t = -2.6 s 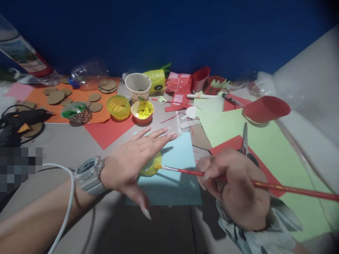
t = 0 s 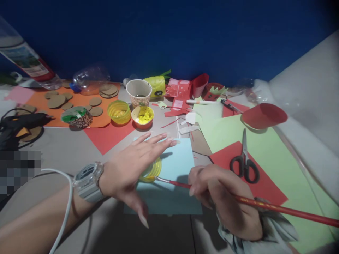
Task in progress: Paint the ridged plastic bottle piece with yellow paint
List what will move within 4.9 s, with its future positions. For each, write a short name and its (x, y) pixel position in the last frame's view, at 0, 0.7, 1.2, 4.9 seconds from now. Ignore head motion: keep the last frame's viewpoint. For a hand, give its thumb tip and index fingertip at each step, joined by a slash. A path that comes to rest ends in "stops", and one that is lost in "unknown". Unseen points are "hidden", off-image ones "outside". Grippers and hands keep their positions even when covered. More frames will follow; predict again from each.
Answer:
red-handled paintbrush: (244, 200) (248, 204) (251, 197) (243, 211)
right hand: (205, 183)/(196, 199) (209, 175)/(200, 175) (219, 171)/(211, 171) (215, 186)/(201, 197)

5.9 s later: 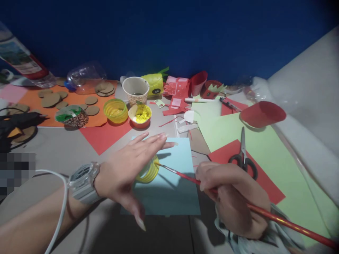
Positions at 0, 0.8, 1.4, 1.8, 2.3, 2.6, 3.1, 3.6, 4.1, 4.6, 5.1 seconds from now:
red-handled paintbrush: (241, 202) (233, 216) (224, 219) (246, 200) (251, 169) (243, 198) (223, 214) (215, 217) (219, 215) (226, 215) (229, 204)
left hand: (133, 246)/(167, 135) (132, 246)/(168, 135) (133, 245)/(168, 136) (131, 244)/(168, 136) (120, 232)/(158, 131) (123, 232)/(158, 131) (117, 238)/(159, 132) (120, 235)/(159, 133) (119, 236)/(158, 135) stops
right hand: (218, 182)/(202, 189) (206, 192)/(201, 210) (201, 201)/(199, 210) (222, 175)/(211, 190) (218, 160)/(219, 166) (193, 184)/(189, 191) (186, 197)/(182, 204) (185, 196)/(182, 203) (181, 195)/(174, 203) (195, 194)/(185, 200) (194, 184)/(185, 188)

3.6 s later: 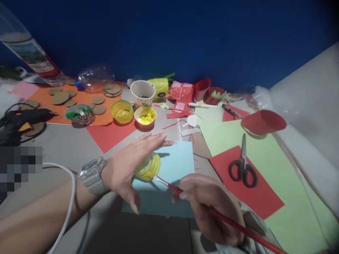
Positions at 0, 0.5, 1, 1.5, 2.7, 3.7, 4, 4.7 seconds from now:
red-handled paintbrush: (217, 214) (221, 214) (228, 212) (231, 203) (222, 208) (216, 212) (218, 217) (209, 222)
right hand: (189, 196)/(187, 201) (185, 194)/(179, 200) (199, 192)/(190, 198) (198, 184)/(189, 186) (197, 189)/(188, 194) (194, 193)/(186, 197) (192, 201)/(187, 210) (194, 206)/(189, 214)

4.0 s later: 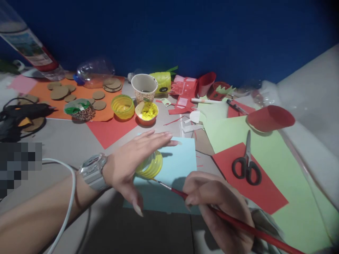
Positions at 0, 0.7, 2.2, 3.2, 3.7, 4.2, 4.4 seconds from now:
red-handled paintbrush: (225, 216) (215, 221) (244, 186) (242, 199) (242, 198) (238, 199) (232, 205)
right hand: (195, 199)/(191, 208) (198, 204)/(193, 212) (208, 170)/(201, 175) (205, 183)/(193, 189) (210, 182)/(198, 189) (210, 185)/(196, 188) (212, 190)/(195, 192)

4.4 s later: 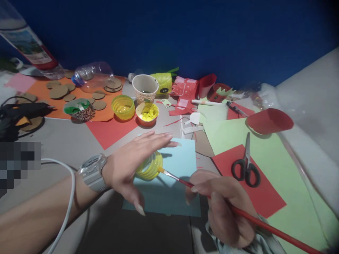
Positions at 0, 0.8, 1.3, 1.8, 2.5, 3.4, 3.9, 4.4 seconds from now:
red-handled paintbrush: (234, 209) (227, 210) (236, 202) (243, 194) (241, 197) (223, 216) (213, 224) (209, 226)
right hand: (213, 194)/(197, 195) (211, 197)/(195, 193) (211, 188)/(199, 188) (214, 178)/(201, 182) (215, 180)/(203, 185) (200, 206)/(195, 207) (204, 225)/(186, 214) unknown

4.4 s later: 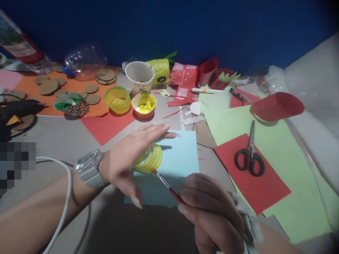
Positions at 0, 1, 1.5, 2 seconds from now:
red-handled paintbrush: (212, 223) (205, 227) (216, 219) (236, 215)
left hand: (124, 223)/(170, 125) (122, 222)/(168, 125) (127, 227)/(173, 130) (129, 230)/(176, 134)

